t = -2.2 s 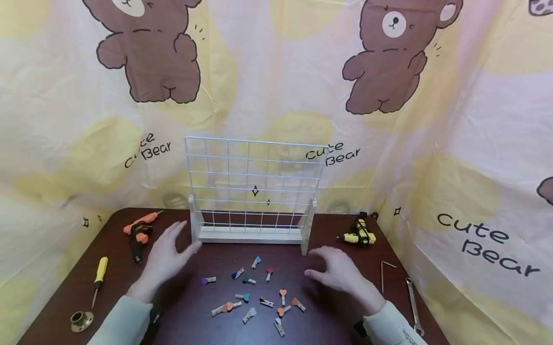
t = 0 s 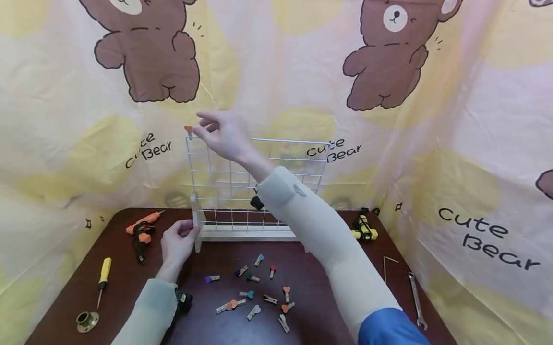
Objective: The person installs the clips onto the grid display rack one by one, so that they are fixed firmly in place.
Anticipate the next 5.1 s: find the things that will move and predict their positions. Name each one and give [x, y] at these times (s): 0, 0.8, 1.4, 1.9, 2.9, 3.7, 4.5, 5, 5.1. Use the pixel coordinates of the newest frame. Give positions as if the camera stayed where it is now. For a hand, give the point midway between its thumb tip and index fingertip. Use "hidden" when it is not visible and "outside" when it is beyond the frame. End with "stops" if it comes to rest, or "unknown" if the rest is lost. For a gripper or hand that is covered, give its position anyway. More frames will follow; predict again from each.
sky blue heart clip: [259, 260] [260, 260] [246, 221] [207, 132] [201, 133] stops
red heart clip: [272, 271] [272, 271] [272, 271] [272, 271] [272, 271] [274, 258] [214, 131] stops
right hand: [199, 123] [262, 260] [248, 221] [208, 127] [268, 245] [280, 257] [217, 131] [247, 175] [262, 210]

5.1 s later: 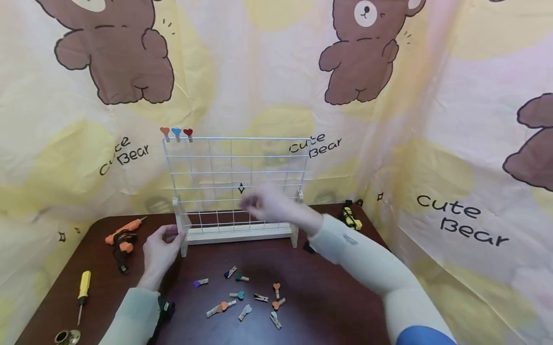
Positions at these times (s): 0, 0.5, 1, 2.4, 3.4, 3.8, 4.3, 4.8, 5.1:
orange heart clip: [276, 289] [276, 290] [243, 198] [201, 133] stops
dark green heart clip: [242, 278] [242, 278] [242, 278] [242, 278] [227, 155] [212, 133] stops
right hand: [245, 209] [277, 284] [243, 199] [241, 260] [227, 154] [212, 131] [229, 178] [228, 275] [231, 267]

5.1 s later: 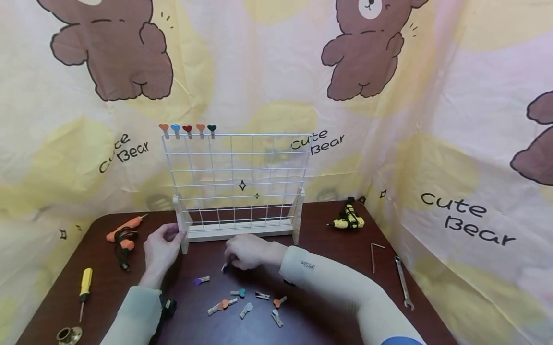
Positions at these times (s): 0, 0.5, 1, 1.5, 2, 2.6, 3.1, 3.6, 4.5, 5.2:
navy heart clip: [226, 266] [225, 267] [232, 134] [223, 130] stops
purple heart clip: [201, 280] [201, 280] [201, 280] [201, 280] [201, 280] [200, 277] [230, 189] [234, 130] stops
orange heart clip: [279, 302] [279, 302] [279, 302] [279, 302] [279, 302] [279, 302] [279, 302] [279, 302] [278, 300] [259, 191]
right hand: [233, 265] [227, 267] [233, 136] [224, 126] [210, 212] [204, 281] [229, 190] [235, 129] [279, 300] [260, 193]

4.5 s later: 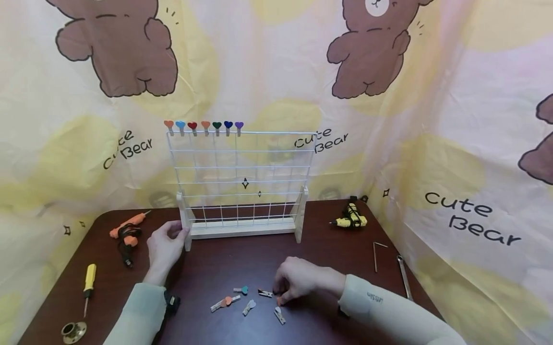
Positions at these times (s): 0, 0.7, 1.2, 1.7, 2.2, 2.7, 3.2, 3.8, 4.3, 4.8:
orange heart clip: [281, 298] [263, 189] [249, 130] stops
orange heart clip: [265, 293] [265, 293] [265, 293] [265, 293] [265, 293] [258, 281] [268, 159] [262, 128] stops
right hand: [282, 298] [264, 191] [251, 127] [258, 123] [265, 266] [261, 278] [268, 163] [264, 125] [269, 242] [278, 315]

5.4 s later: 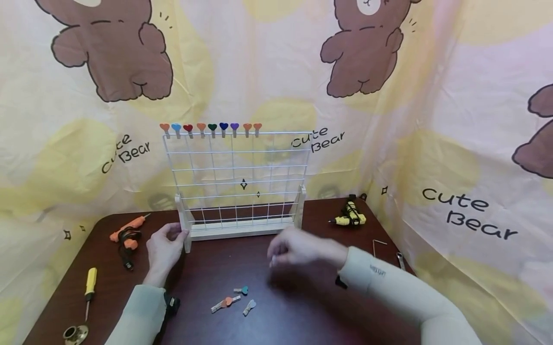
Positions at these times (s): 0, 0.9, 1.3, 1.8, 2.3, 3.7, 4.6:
pale blue heart clip: [272, 263] [269, 127] stops
teal heart clip: [242, 289] [242, 289] [242, 289] [241, 290] [244, 268] [280, 129] [280, 129]
right hand: [275, 262] [272, 124] [271, 126] [247, 284] [254, 268] [289, 122] [258, 314]

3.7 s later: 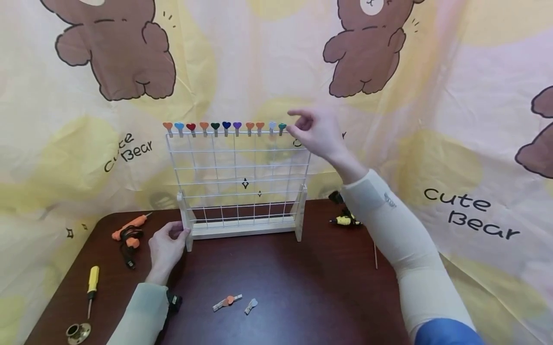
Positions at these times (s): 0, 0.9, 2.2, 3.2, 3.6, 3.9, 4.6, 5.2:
pale blue heart clip: [251, 306] [252, 310] [296, 129] stops
orange heart clip: [233, 299] [233, 299] [233, 299] [234, 292] [274, 210] [311, 141] [308, 127] [303, 128]
right hand: [291, 122] [259, 311] [304, 122] [238, 296] [276, 212] [310, 143] [311, 123] [307, 124]

